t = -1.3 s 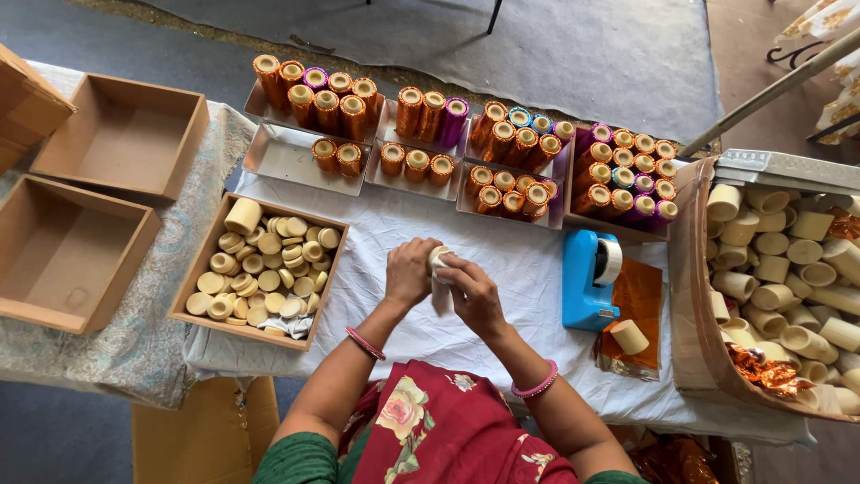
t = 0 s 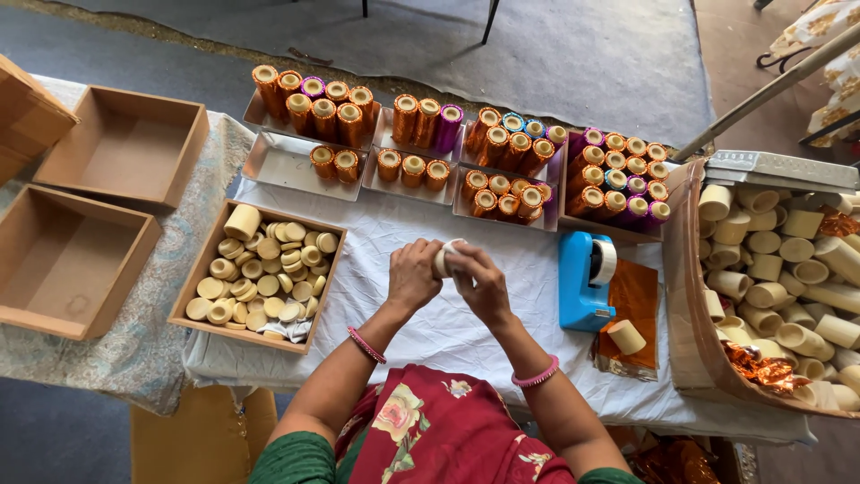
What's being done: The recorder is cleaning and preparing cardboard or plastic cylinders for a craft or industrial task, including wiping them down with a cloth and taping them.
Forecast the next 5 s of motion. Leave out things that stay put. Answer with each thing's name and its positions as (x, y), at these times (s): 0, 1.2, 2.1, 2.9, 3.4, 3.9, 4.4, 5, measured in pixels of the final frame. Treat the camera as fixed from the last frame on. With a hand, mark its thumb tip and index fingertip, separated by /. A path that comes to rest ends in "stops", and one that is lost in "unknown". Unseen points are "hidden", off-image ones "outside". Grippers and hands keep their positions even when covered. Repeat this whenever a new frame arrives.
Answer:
cream cylinder: (441, 261) (448, 261) (444, 255) (423, 255) (446, 248) (451, 259) (454, 266) (457, 296)
white wiping cloth: (454, 251) (467, 264) (459, 254) (429, 314) (465, 294) (478, 292) (487, 263) (451, 314)
left hand: (440, 269)/(442, 249) (443, 276)/(448, 245) (436, 229)/(443, 233) (407, 234)/(412, 235) (430, 231)/(421, 227) (445, 246)/(434, 238) (458, 267)/(437, 251) (458, 274)/(455, 275)
right hand: (456, 266)/(452, 255) (476, 258)/(475, 243) (447, 267)/(455, 234) (430, 300)/(417, 277) (465, 267)/(457, 265) (480, 264)/(471, 261) (487, 264)/(495, 248) (446, 313)/(445, 294)

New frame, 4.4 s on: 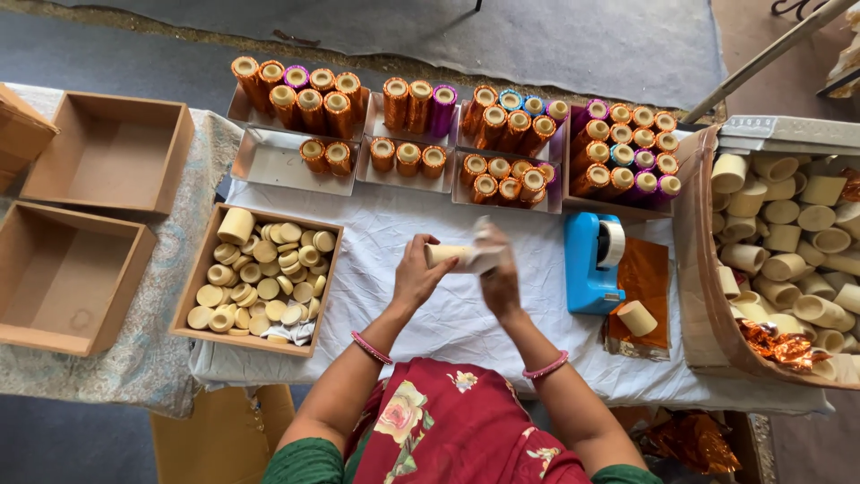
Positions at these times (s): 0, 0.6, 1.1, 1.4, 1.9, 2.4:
cream cylinder: (451, 257) (456, 288) (453, 278) (451, 272) (451, 264) (442, 253)
white wiping cloth: (485, 251) (452, 306) (454, 294) (455, 288) (453, 289) (460, 245)
left hand: (455, 257)/(433, 242) (455, 266)/(453, 267) (460, 257)/(449, 255) (445, 242)/(435, 243) (439, 234)/(439, 234) (425, 229)/(430, 245)
right hand: (485, 252)/(493, 235) (446, 306)/(445, 286) (444, 291)/(446, 250) (441, 303)/(439, 287) (457, 277)/(437, 275) (445, 264)/(452, 254)

